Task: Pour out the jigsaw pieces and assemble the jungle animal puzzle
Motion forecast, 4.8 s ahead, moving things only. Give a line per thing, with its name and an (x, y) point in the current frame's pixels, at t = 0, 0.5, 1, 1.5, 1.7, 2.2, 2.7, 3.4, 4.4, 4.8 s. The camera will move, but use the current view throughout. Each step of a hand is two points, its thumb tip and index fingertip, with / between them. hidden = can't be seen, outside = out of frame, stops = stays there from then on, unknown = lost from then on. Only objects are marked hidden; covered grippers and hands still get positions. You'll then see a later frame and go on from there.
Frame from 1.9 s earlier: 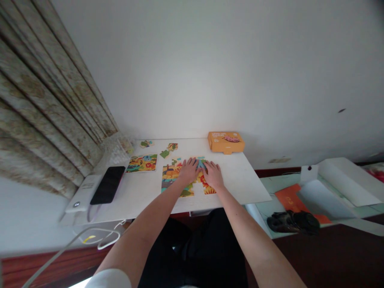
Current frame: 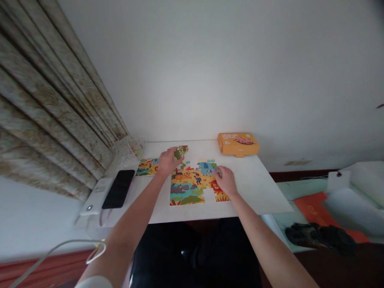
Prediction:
olive green treetop puzzle piece: (178, 154) (191, 183) (197, 189) (192, 187) (180, 173) (178, 165) stops
left hand: (181, 157)/(177, 148) (195, 189)/(194, 176) (198, 198)/(195, 181) (190, 192)/(191, 180) (180, 179)/(182, 170) (177, 166)/(178, 163) (177, 169)/(180, 165) (185, 174)/(182, 166) (182, 183)/(181, 176) (183, 184)/(182, 177)
right hand: (214, 170)/(215, 169) (206, 178)/(207, 174) (197, 193)/(200, 184) (197, 186)/(199, 185) (203, 180)/(204, 177) (201, 184)/(203, 177) (201, 184)/(203, 177) (201, 184)/(203, 177) (190, 159)/(188, 154) (184, 153)/(183, 144)

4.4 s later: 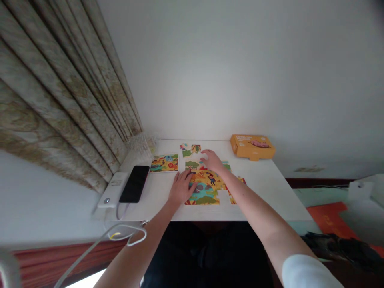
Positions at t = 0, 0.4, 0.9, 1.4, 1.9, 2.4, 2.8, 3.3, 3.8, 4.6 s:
brown tree trunk puzzle piece: (196, 148) (196, 148) (216, 148) (239, 170) stops
left hand: (195, 182)/(195, 175) (196, 183)/(195, 176) (196, 184)/(196, 176) (199, 186)/(199, 181) (197, 185)/(198, 181) (197, 185)/(198, 181) (197, 185)/(198, 181) (189, 157)/(189, 152) unknown
right hand: (202, 158)/(200, 153) (195, 151)/(195, 143) (212, 148)/(216, 143) (238, 169)/(239, 166) (236, 170)/(235, 167) (238, 171)/(235, 168) (236, 175)/(234, 170) (234, 181)/(232, 176) stops

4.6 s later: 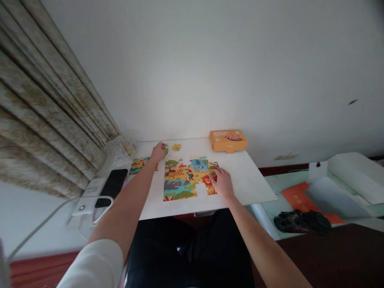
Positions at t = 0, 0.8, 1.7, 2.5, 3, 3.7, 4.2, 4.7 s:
green foliage corner puzzle piece: (165, 148) (203, 180) (213, 157) stops
pale puzzle piece with red bird: (163, 147) (163, 147) (163, 147) (163, 147) (163, 147) (165, 145) (163, 148) (181, 173)
left hand: (167, 151)/(166, 146) (197, 178)/(194, 177) (190, 193)/(191, 184) (189, 192)/(189, 183) (182, 179)/(184, 175) (167, 149)/(165, 142) (165, 149)/(164, 147) (183, 177)/(180, 179)
right hand: (210, 175)/(211, 171) (202, 185)/(202, 183) (213, 157)/(213, 153) (212, 159)/(213, 157) (217, 171)/(217, 168) (213, 172)/(215, 167) (214, 172)/(215, 167) (206, 181)/(206, 174)

